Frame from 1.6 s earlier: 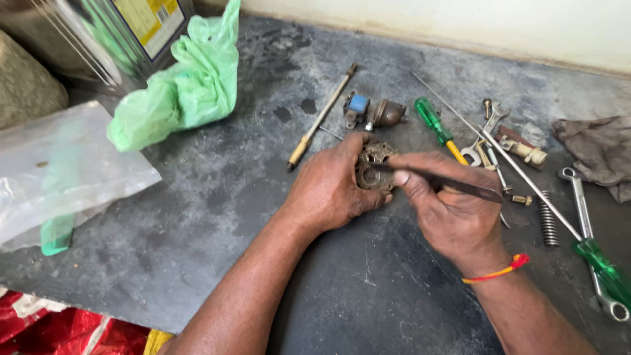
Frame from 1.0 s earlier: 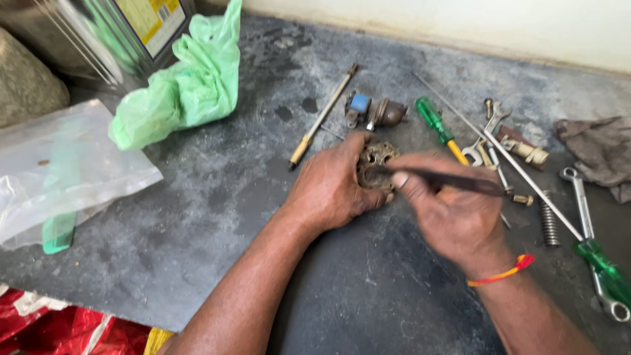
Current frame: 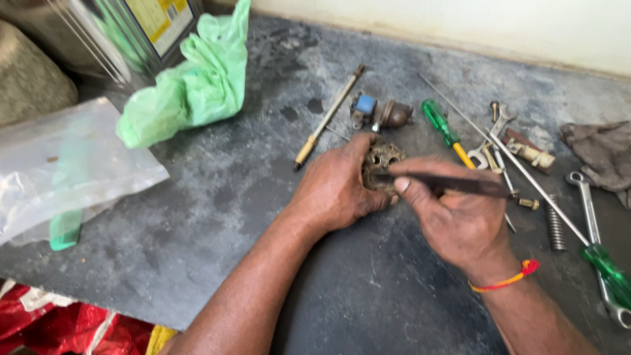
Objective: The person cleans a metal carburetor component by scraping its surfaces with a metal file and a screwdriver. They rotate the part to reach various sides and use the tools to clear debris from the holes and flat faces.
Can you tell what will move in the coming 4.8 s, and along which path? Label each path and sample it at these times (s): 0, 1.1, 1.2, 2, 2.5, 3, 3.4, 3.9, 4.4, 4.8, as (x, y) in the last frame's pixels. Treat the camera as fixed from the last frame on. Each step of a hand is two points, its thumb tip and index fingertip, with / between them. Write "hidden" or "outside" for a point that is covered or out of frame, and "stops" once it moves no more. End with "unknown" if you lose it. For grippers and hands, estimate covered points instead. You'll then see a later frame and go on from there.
flat metal file blade: (442, 182) (441, 180) (440, 179) (444, 176) (443, 173) (494, 163) (447, 173) (441, 177) stops
right hand: (399, 176)/(397, 164) (396, 179)/(396, 168) (403, 175)/(399, 164) (405, 171)/(403, 160) (399, 174)/(401, 160) (438, 155)/(440, 143) (406, 172)/(403, 158) (400, 172)/(400, 159) stops

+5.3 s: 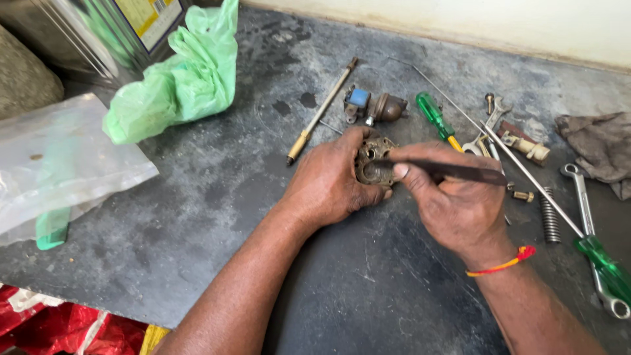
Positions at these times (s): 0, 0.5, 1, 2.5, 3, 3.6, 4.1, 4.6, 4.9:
flat metal file blade: (441, 170) (439, 171) (439, 171) (437, 170) (447, 163) (450, 177) (476, 162) (499, 148) (474, 141)
right hand: (398, 166)/(397, 153) (398, 166)/(396, 153) (396, 166)/(395, 152) (399, 167)/(396, 156) (402, 164)/(405, 151) (398, 173)/(398, 161) (442, 165)/(433, 136) (545, 202)/(472, 91) (471, 155)/(484, 84)

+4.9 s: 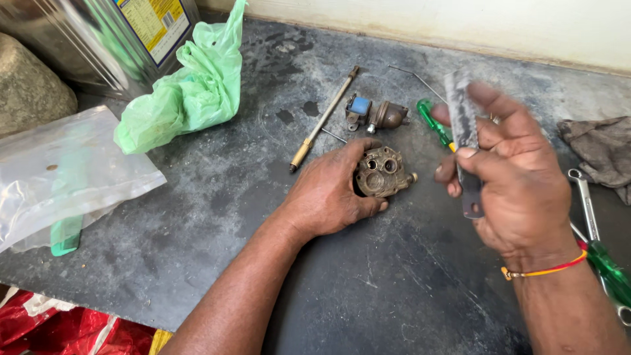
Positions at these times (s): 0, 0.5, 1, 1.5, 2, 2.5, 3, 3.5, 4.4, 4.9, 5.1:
metal carburetor component: (381, 172) (375, 166) (378, 163) (377, 163) (376, 163) (374, 162) (374, 160) (373, 159) stops
flat metal file blade: (464, 144) (420, 194) (384, 180) (386, 186) (382, 185) (376, 181) (378, 183) (379, 179) (375, 179) (406, 173) (408, 174)
left hand: (385, 209)/(375, 141) (382, 199)/(368, 137) (385, 197)/(368, 138) (387, 197)/(365, 140) (385, 196)/(362, 140) (383, 200)/(362, 132) (385, 197)/(357, 134) (384, 189)/(352, 131) (385, 189)/(348, 141) (389, 195)/(361, 135) (386, 195)/(363, 135)
right hand: (462, 157)/(471, 89) (418, 210)/(411, 182) (402, 210)/(396, 183) (407, 214)/(400, 187) (395, 209)/(391, 186) (397, 208)/(392, 184) (395, 210)/(388, 184) (399, 209)/(386, 179) (396, 213)/(385, 180) (414, 188)/(415, 171) (418, 186)/(414, 174)

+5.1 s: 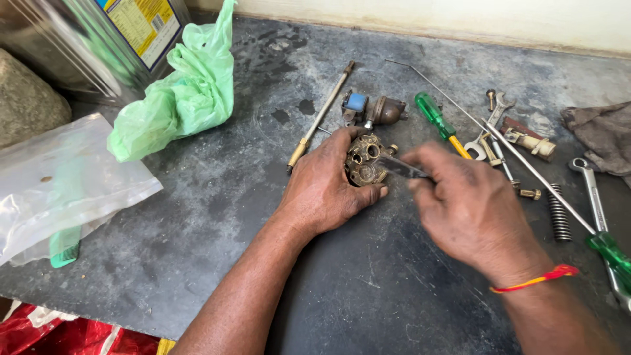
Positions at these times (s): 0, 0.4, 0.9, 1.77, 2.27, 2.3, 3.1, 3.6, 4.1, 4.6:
flat metal file blade: (406, 171) (389, 174) (376, 173) (375, 177) (376, 173) (377, 168) (381, 166) (380, 167) (380, 167) (375, 172)
right hand: (417, 183)/(412, 170) (394, 182)/(396, 160) (386, 179)/(384, 164) (388, 181)/(385, 165) (390, 176)/(387, 163) (390, 174)/(389, 162) (389, 175)/(389, 168) stops

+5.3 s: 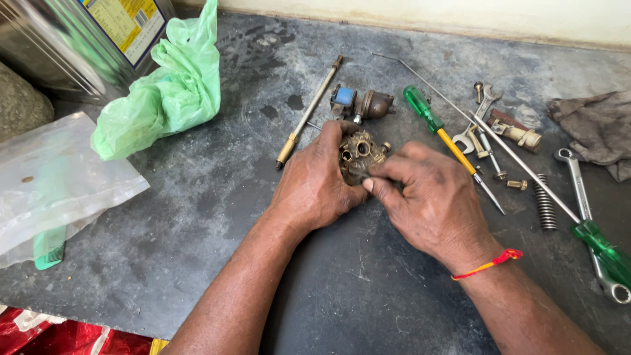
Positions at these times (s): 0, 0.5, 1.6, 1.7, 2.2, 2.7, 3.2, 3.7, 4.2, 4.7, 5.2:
metal carburetor component: (359, 157) (359, 157) (362, 167) (364, 166) (362, 168) (366, 171) (361, 163) (345, 145) (322, 151) (341, 160) (346, 165)
flat metal file blade: (362, 174) (358, 174) (381, 168) (379, 168) (374, 178) (375, 187) (434, 185) (460, 187) (431, 146) (485, 143) (458, 191)
left hand: (372, 190)/(348, 132) (374, 187)/(350, 130) (378, 204)/(373, 127) (378, 201)/(376, 126) (369, 199)/(380, 124) (371, 205)/(387, 132) (383, 185)/(363, 146) (328, 143)/(338, 113) (292, 137)/(323, 129) (315, 149)/(334, 143) (318, 151)/(349, 151)
right hand: (368, 183)/(375, 173) (368, 182)/(373, 172) (393, 177)/(395, 174) (388, 178)/(392, 174) (381, 181)/(385, 173) (383, 190)/(384, 183) (417, 164)/(418, 131) (465, 151)/(439, 136) (437, 155)/(420, 134) (466, 145)/(433, 152) (415, 172)/(393, 152)

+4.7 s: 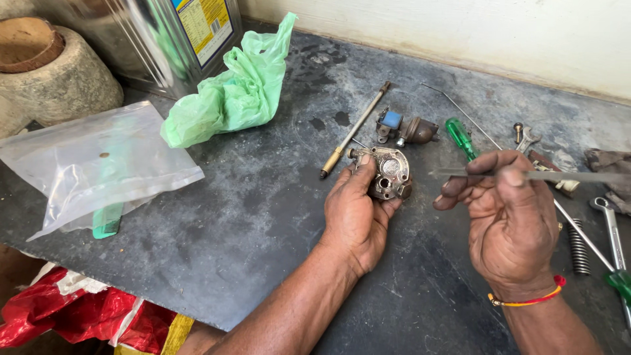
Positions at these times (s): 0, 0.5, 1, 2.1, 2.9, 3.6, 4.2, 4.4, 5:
metal carburetor component: (385, 173) (389, 177) (399, 186) (403, 193) (399, 190) (400, 191) (413, 186) (415, 194) (409, 202)
flat metal file blade: (532, 176) (501, 215) (482, 195) (490, 211) (486, 206) (488, 201) (509, 200) (521, 190) (512, 203)
left hand: (363, 159)/(380, 155) (366, 161)/(394, 165) (376, 163)/(394, 164) (382, 162)/(401, 167) (376, 169)/(396, 171) (379, 169)/(396, 174) (384, 170)/(407, 175) (389, 162)/(405, 176) (385, 167)/(407, 179)
right hand: (515, 174)/(479, 177) (461, 193)/(442, 171) (437, 181)/(440, 165) (429, 199)/(430, 187) (428, 190)/(427, 186) (429, 186)/(427, 184) (448, 178)/(444, 171) (456, 182)/(450, 173) (467, 201)/(466, 179)

